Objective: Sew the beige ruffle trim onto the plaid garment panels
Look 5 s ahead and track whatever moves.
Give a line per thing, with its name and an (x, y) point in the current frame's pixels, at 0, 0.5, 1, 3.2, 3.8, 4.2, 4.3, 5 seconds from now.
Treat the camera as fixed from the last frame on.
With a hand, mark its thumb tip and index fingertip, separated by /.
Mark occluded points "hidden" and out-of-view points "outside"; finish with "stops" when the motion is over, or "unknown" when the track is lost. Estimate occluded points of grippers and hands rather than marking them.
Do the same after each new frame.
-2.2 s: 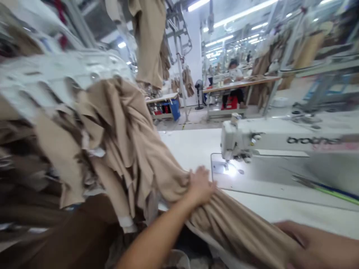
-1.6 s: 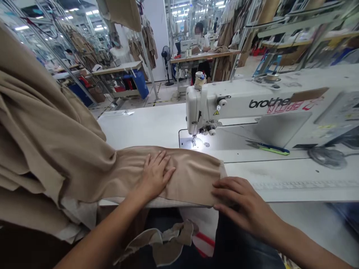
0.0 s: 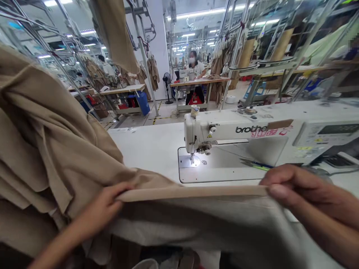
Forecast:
beige plaid garment panel: (185, 213) (155, 198) (146, 196) (156, 206) stops
left hand: (119, 197)/(131, 192) (201, 193)/(196, 175) (188, 178)/(184, 164) (142, 215)/(152, 197) unknown
right hand: (271, 182)/(266, 189) (201, 169)/(201, 165) (204, 158)/(206, 159) unknown

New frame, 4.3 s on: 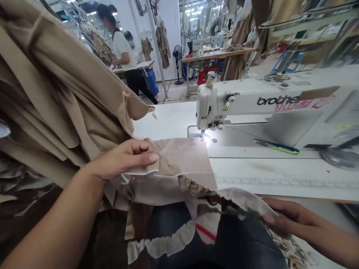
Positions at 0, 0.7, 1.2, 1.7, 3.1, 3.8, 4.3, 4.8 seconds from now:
beige plaid garment panel: (168, 168) (168, 168) (168, 168) (168, 168) (168, 168) (168, 168) (168, 168) (174, 137)
beige ruffle trim strip: (202, 191) (201, 192) (210, 184) (208, 181) (200, 166) (201, 149) (209, 167) (212, 161)
left hand: (162, 160)/(150, 163) (159, 157)/(159, 157) (175, 142)/(173, 142) (186, 140)/(184, 140) (171, 106)/(169, 105) (190, 99)/(191, 97) (201, 137)/(200, 137) (205, 140)/(201, 141)
right hand: (266, 213)/(252, 209) (265, 237)/(253, 224) (252, 198)/(245, 204) (249, 206)/(242, 208) (223, 184)/(209, 196) (206, 163)/(196, 162) (214, 146)/(221, 153) (210, 137)/(210, 141)

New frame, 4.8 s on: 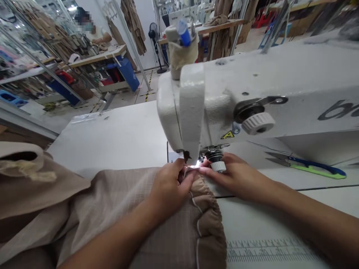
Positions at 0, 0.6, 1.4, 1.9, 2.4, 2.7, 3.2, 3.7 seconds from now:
beige plaid garment panel: (121, 209) (121, 207) (110, 217) (114, 214) (113, 213) (114, 212) (112, 212) (114, 216)
left hand: (193, 172)/(186, 174) (189, 168)/(186, 164) (192, 197)/(195, 178) (193, 195)/(195, 177) (192, 189)/(194, 174) (192, 182)/(193, 170) (191, 182)/(192, 169) (191, 181)/(190, 168)
right hand: (200, 168)/(201, 171) (199, 164)/(203, 167) (192, 167)/(199, 160) (198, 168)/(195, 168) (198, 162)/(203, 165) (203, 156)/(205, 161) (205, 158)/(209, 166) (205, 162)/(207, 163)

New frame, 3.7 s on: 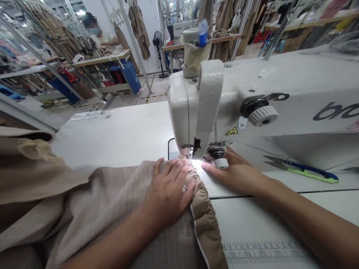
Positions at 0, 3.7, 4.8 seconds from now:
beige plaid garment panel: (115, 209) (105, 237) (118, 206)
beige ruffle trim strip: (205, 218) (200, 221) (198, 218)
right hand: (206, 162)/(208, 163) (224, 258)/(205, 233) (213, 233)/(199, 212)

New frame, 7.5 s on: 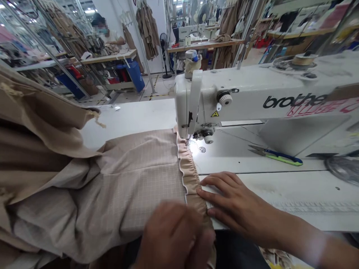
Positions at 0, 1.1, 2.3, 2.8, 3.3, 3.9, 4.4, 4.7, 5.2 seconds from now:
beige plaid garment panel: (126, 187) (131, 167) (124, 180) (124, 180) (124, 180) (131, 165) (134, 158) (134, 156) (129, 158)
beige ruffle trim strip: (192, 187) (189, 179) (195, 198) (194, 198) (192, 192) (192, 181) (190, 177) stops
left hand: (202, 209)/(206, 201) (188, 158)/(185, 146) unknown
right hand: (209, 209)/(197, 195) (197, 175)/(188, 163) (200, 194)/(184, 172) (221, 214)/(205, 194) (211, 220)/(197, 203) (205, 203)/(194, 187) (201, 186)/(191, 173) (199, 176)/(189, 165) (196, 174)/(187, 165)

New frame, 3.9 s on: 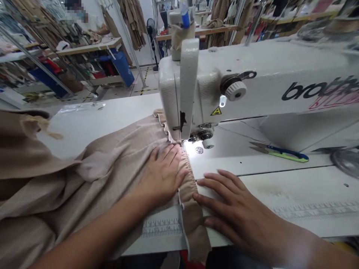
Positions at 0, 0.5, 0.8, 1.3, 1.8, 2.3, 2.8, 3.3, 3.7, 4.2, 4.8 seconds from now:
beige plaid garment panel: (115, 176) (118, 168) (117, 166) (112, 168) (101, 181) (101, 181) (101, 181) (111, 165) (109, 165) (112, 159) (112, 161)
beige ruffle trim strip: (189, 191) (186, 186) (185, 182) (185, 185) (183, 190) (181, 183) (181, 180) (186, 177) (184, 173) (184, 171) (186, 177)
left hand: (186, 167)/(182, 151) (185, 167)/(181, 151) (184, 162)/(181, 148) (186, 167)/(179, 147) outside/(195, 244) (186, 242)/(190, 259) (205, 224)/(197, 227) (183, 165)/(183, 153) (189, 178)/(189, 173) (187, 174)/(187, 176) (191, 166)/(181, 148)
right hand: (205, 218)/(192, 198) (200, 197)/(187, 181) (196, 184)/(184, 171) (193, 183)/(182, 171) (205, 166)/(193, 159) (201, 160)/(190, 156) (193, 189)/(183, 179) (193, 176)/(182, 165) (196, 161)/(191, 157) (193, 177)/(182, 166) (192, 165)/(184, 155)

